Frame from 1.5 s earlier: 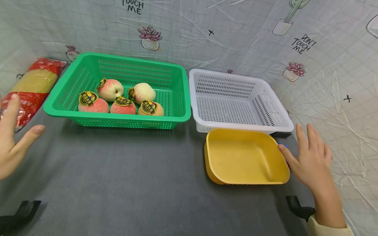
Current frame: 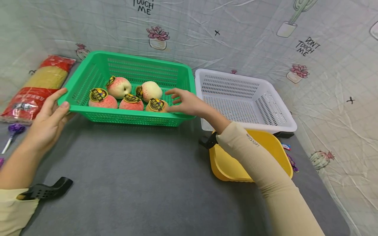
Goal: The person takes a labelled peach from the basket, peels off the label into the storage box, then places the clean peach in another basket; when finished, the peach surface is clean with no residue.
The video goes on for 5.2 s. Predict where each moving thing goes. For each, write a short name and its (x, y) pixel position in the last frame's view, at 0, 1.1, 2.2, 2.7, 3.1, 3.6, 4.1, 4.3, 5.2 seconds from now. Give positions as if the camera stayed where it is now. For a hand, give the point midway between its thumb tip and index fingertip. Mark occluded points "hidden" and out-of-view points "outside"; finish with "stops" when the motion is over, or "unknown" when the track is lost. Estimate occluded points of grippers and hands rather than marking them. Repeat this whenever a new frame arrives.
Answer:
yellow-orange peach: (157, 107) (160, 104) (171, 156) (170, 166) stops
black and yellow label: (156, 104) (160, 100) (173, 150) (170, 162) (170, 164) (170, 163) (170, 163) (171, 158) (222, 158)
left hand: (64, 95) (64, 95) (63, 95) (63, 96) (64, 107) (155, 157) (169, 164) stops
right hand: (164, 101) (158, 102) (168, 153) (167, 165) (170, 163) (181, 162) (178, 163) (182, 159) (225, 157)

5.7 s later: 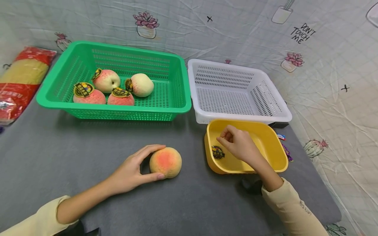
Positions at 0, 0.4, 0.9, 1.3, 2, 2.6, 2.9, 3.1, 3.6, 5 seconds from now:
yellow-orange peach: (165, 163) (166, 163) (165, 164) (167, 165) (219, 96) (209, 105) stops
pink speckled peach: (120, 100) (120, 100) (120, 100) (120, 100) (120, 100) (120, 100) (120, 100) (120, 100) (120, 100) (141, 86)
black and yellow label: (120, 92) (120, 92) (120, 92) (120, 92) (120, 92) (120, 92) (120, 92) (120, 92) (120, 92) (145, 76)
left hand: (163, 162) (158, 154) (104, 109) (98, 106) stops
right hand: (217, 141) (184, 150) (163, 165) (165, 166) (217, 95) (206, 105) (207, 104) (207, 95) (146, 86) (139, 85)

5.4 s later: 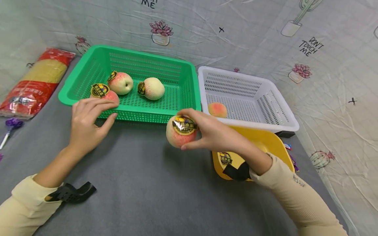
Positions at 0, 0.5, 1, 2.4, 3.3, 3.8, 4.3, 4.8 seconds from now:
pink speckled peach: (181, 132) (180, 166) (181, 166) (182, 163) (183, 163) (182, 163) (182, 164) (196, 155)
black and yellow label: (184, 125) (180, 159) (182, 161) (224, 142) (241, 159) stops
left hand: (114, 108) (125, 117) (168, 155) (178, 162) (179, 163) (179, 161) (150, 115) (143, 111)
right hand: (177, 132) (176, 167) (182, 165) (232, 148) (245, 156) (197, 156) (175, 165) (192, 154)

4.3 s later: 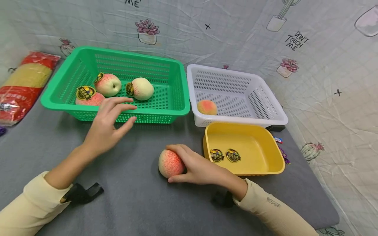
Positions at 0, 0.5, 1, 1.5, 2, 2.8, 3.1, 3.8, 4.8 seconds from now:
pink speckled peach: (172, 163) (185, 153) (232, 101) (226, 109) stops
red-pink peach: (90, 99) (90, 99) (90, 99) (90, 99) (90, 99) (90, 99) (90, 99) (86, 99) (115, 85)
black and yellow label: (86, 93) (86, 93) (86, 93) (86, 93) (86, 93) (86, 93) (86, 93) (83, 93) (113, 74)
left hand: (137, 115) (130, 111) (129, 113) (129, 113) (128, 112) (50, 81) stops
right hand: (166, 165) (181, 153) (228, 100) (223, 109) (223, 108) (160, 84) (138, 91) (88, 95) (115, 87)

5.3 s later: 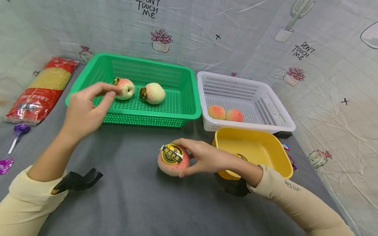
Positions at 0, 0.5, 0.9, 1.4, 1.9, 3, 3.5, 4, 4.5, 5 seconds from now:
red-pink peach: (174, 161) (179, 166) (179, 165) (179, 165) (179, 164) hidden (179, 164) (179, 164) (178, 165) (193, 156)
black and yellow label: (172, 154) (177, 159) (177, 157) (177, 159) (184, 152) (224, 147) stops
left hand: (113, 91) (160, 146) (171, 158) (176, 163) (176, 163) unknown
right hand: (172, 159) (178, 165) (187, 161) (186, 164) (194, 159) (230, 146) (228, 147) (204, 146) (173, 167) (189, 156)

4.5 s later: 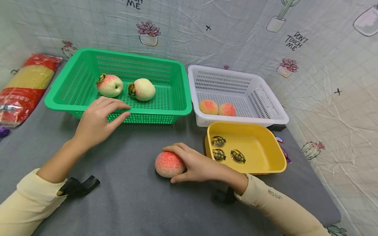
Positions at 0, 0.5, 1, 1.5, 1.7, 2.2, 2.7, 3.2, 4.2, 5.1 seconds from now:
red-pink peach: (169, 164) (183, 154) (246, 99) (245, 111) (243, 112) stops
pale cream peach with label: (144, 90) (144, 90) (144, 90) (144, 90) (144, 90) (144, 90) (144, 90) (144, 90) (151, 92) (154, 86)
right hand: (165, 166) (179, 155) (243, 98) (242, 111) (241, 113) (237, 111) (202, 79) (140, 89) (145, 91) (152, 85)

